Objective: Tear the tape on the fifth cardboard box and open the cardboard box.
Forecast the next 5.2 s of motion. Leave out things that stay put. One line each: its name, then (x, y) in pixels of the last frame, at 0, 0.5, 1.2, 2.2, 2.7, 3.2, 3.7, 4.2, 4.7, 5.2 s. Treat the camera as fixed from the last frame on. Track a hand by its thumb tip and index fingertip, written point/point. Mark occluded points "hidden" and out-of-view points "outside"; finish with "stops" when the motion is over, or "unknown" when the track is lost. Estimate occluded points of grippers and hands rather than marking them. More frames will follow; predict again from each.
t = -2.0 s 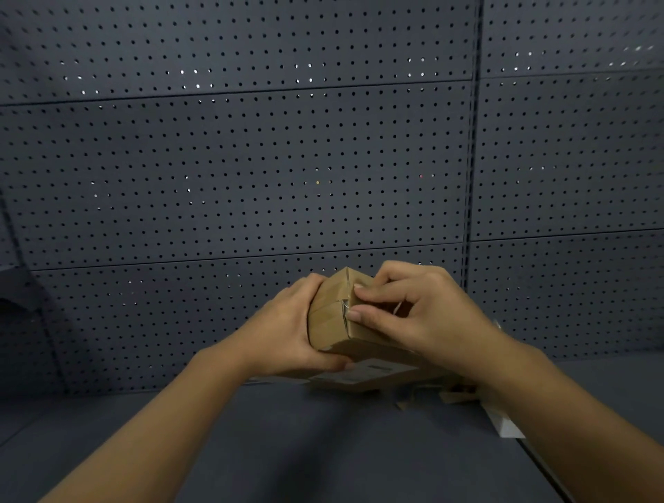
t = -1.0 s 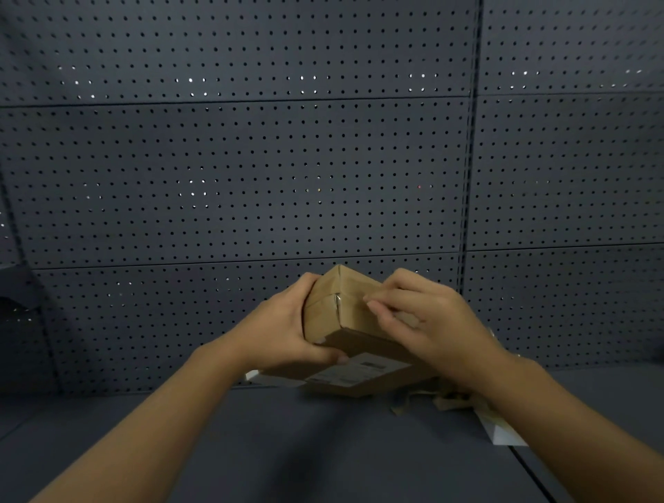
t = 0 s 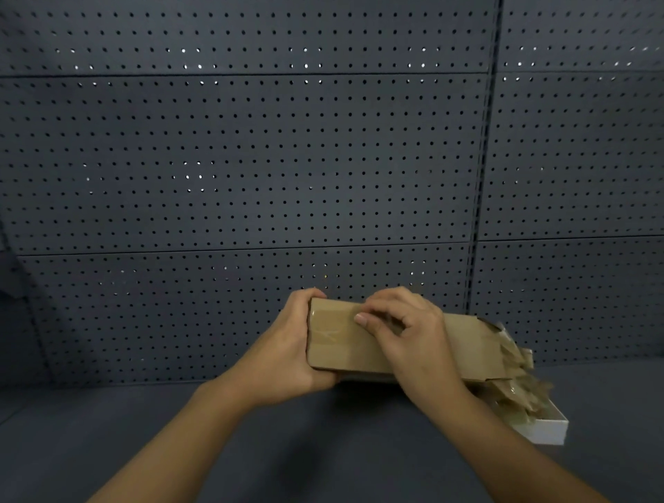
brown cardboard box with white label: (405, 342) (396, 346) (394, 351) (385, 344) (391, 342) (383, 340) (384, 339) (381, 339) (383, 331) (385, 331)
strip of brown packing tape: (328, 328) (318, 341) (317, 344) hidden hidden hidden hidden hidden hidden hidden
left hand: (345, 379)/(329, 302) (342, 392)/(313, 320) (340, 393)/(310, 323) (338, 320)/(344, 303) (329, 306)/(332, 302) (330, 307)/(332, 298) (329, 304)/(331, 298) (310, 288)/(318, 275) (300, 288)/(311, 299) (301, 289)/(311, 301)
right hand: (360, 315)/(360, 311) (347, 324)/(347, 316) (347, 326)/(342, 323) (352, 302)/(341, 297) (345, 294)/(338, 289) (345, 293)/(337, 286) (344, 290)/(336, 288) (334, 305)/(329, 281) (327, 304)/(325, 303) (329, 307)/(326, 306)

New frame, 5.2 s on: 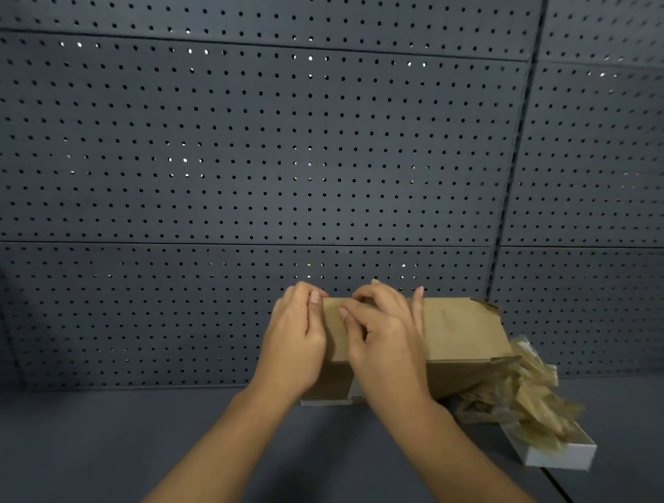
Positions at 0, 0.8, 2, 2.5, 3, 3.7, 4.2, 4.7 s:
brown cardboard box with white label: (410, 345) (412, 347) (400, 355) (402, 351) (403, 349) (399, 346) (400, 346) (383, 343)
left hand: (315, 295)/(325, 307) (313, 293)/(322, 306) (339, 313)/(348, 307) (345, 307)/(351, 303) (317, 292)/(328, 290) (314, 295)/(320, 299) (286, 321)/(313, 340) (281, 330)/(295, 363)
right hand: (346, 316)/(342, 314) (350, 321)/(343, 314) (368, 298)/(357, 295) (365, 294)/(357, 291) (348, 306)/(347, 304) (350, 318)/(346, 315) (308, 348)/(338, 281) (356, 368)/(370, 277)

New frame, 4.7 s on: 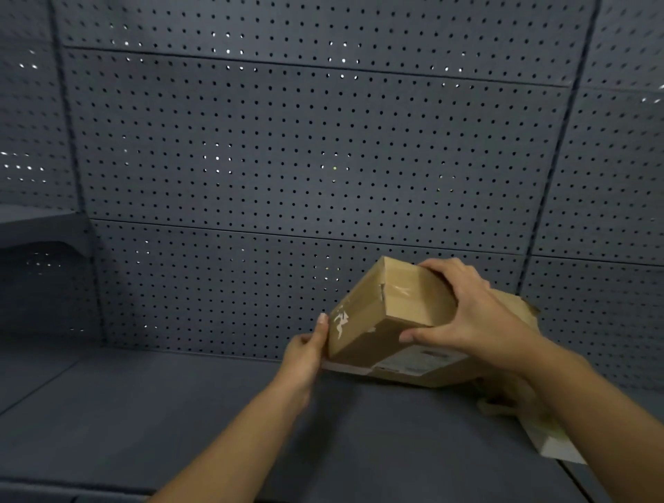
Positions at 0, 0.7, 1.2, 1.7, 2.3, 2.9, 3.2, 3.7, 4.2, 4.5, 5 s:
brown cardboard box with white label: (420, 327) (416, 349) (311, 355) (320, 345) (327, 347) (322, 346) (319, 345) (325, 342) (327, 344) (330, 345) (343, 341)
strip of brown packing tape: (361, 305) (420, 331) hidden hidden hidden hidden hidden hidden (420, 364) (420, 365) (425, 345)
left hand: (330, 310)/(338, 341) (372, 303)/(334, 266) (417, 346)/(389, 313) (426, 367)/(406, 323) (425, 377)/(411, 311) (422, 366)/(415, 311) (418, 358)/(408, 319) (413, 342)/(416, 314) (415, 345)/(416, 314) (416, 343)/(414, 322) (427, 344)/(416, 320)
right hand: (401, 339)/(415, 269) (518, 462)/(512, 391) (393, 322)/(398, 350) (416, 345)/(424, 357) (418, 343)/(419, 354) (411, 322)/(420, 345) (421, 339)/(424, 353) (417, 338)/(417, 349) (412, 345)/(413, 354) (411, 338)/(420, 350) (426, 342)/(427, 347)

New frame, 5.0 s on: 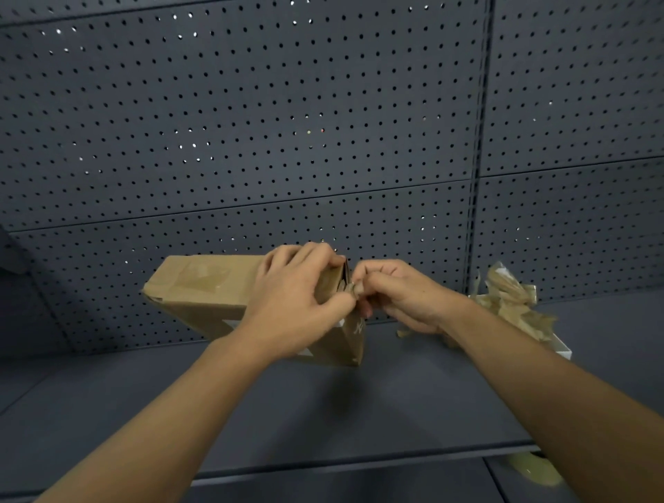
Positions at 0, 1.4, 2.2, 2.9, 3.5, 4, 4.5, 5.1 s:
brown cardboard box with white label: (259, 306) (269, 301) (268, 303) (299, 281) (287, 301) (289, 293) (296, 295) (294, 297)
strip of brown packing tape: (356, 292) (356, 290) (354, 294) (360, 243) (299, 218) (339, 244) (354, 251) (337, 254)
left hand: (347, 292)/(341, 269) (359, 247)/(352, 250) (351, 252)/(350, 260) (287, 216)/(288, 195) (312, 304)/(288, 215) (288, 310)/(279, 222) (289, 315)/(283, 226) (284, 318)/(289, 220)
right hand: (359, 289)/(356, 294) (358, 274)/(357, 290) (358, 266)/(348, 295) (384, 235)/(384, 247) (310, 185)/(317, 196) (371, 183)/(390, 195) (353, 249)/(370, 250) (328, 252)/(367, 263)

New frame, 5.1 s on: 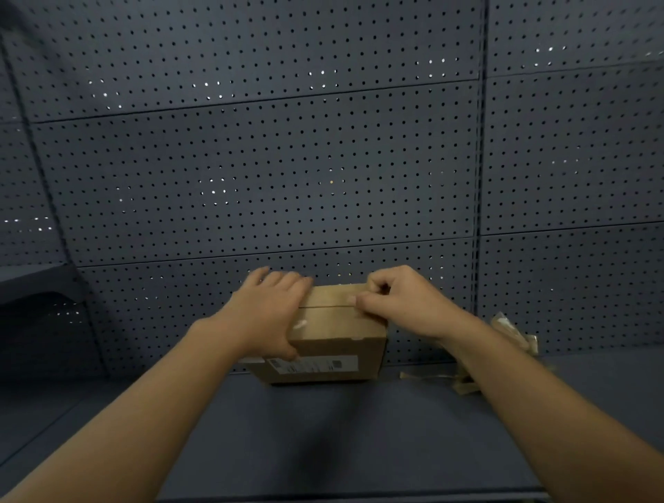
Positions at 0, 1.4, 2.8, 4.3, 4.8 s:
brown cardboard box with white label: (316, 334) (301, 328) (346, 329) (340, 326) (334, 325)
strip of brown packing tape: (356, 299) (401, 313) (499, 349) hidden hidden
left hand: (307, 352)/(316, 268) (356, 343)/(359, 263) (420, 343)/(409, 261) (334, 274)/(339, 259) (329, 274)/(345, 265)
right hand: (349, 297)/(381, 307) (427, 308)/(409, 300) (504, 336)/(525, 343) (373, 275)/(413, 287) (388, 268)/(404, 286)

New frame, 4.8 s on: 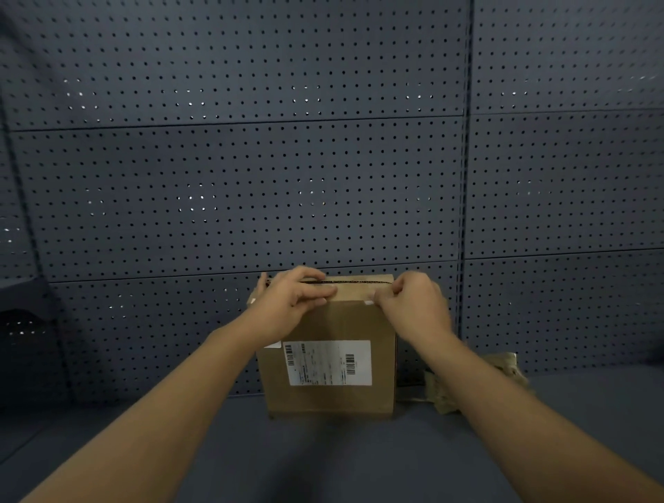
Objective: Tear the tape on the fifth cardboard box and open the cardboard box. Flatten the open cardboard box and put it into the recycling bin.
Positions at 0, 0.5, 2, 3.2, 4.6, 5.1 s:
brown cardboard box with white label: (327, 347) (324, 348) (339, 350) (453, 415) hidden hidden
left hand: (322, 296)/(338, 287) (321, 295)/(318, 273) (307, 360)/(289, 351) (456, 470)/(465, 392) outside outside
right hand: (380, 291)/(396, 308) (377, 289)/(386, 290) (397, 311)/(397, 293) (441, 387)/(433, 383) unknown

